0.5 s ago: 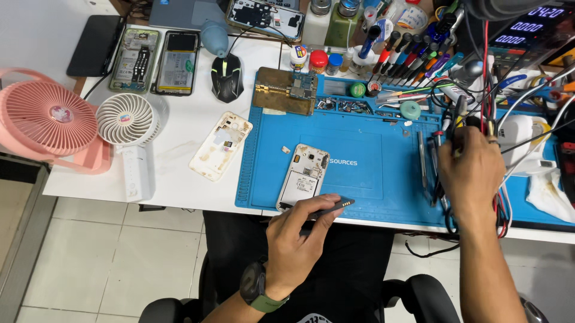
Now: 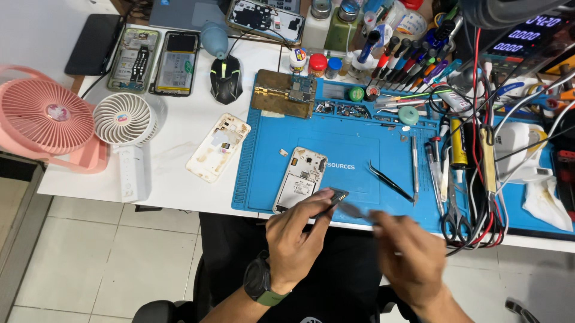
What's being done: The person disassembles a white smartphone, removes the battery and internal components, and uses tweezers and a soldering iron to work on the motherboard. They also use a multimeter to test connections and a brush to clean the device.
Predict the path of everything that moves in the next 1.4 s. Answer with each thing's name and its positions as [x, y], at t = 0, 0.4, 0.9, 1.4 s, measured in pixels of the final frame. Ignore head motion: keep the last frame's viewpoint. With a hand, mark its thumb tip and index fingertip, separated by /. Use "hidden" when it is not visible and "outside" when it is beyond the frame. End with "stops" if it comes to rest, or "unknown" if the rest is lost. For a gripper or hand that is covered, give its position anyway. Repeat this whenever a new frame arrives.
black phone battery: [329, 204] [331, 201] [305, 205] [335, 215]
small cleaning brush: [359, 214] [378, 166] [389, 167] hidden
left hand: [334, 209]/[329, 206] [338, 216]/[333, 208] [310, 208]/[300, 201] [323, 210]/[327, 210]
right hand: [377, 219]/[375, 208] [395, 196]/[393, 186] [397, 183]/[401, 176] [344, 226]/[348, 217]

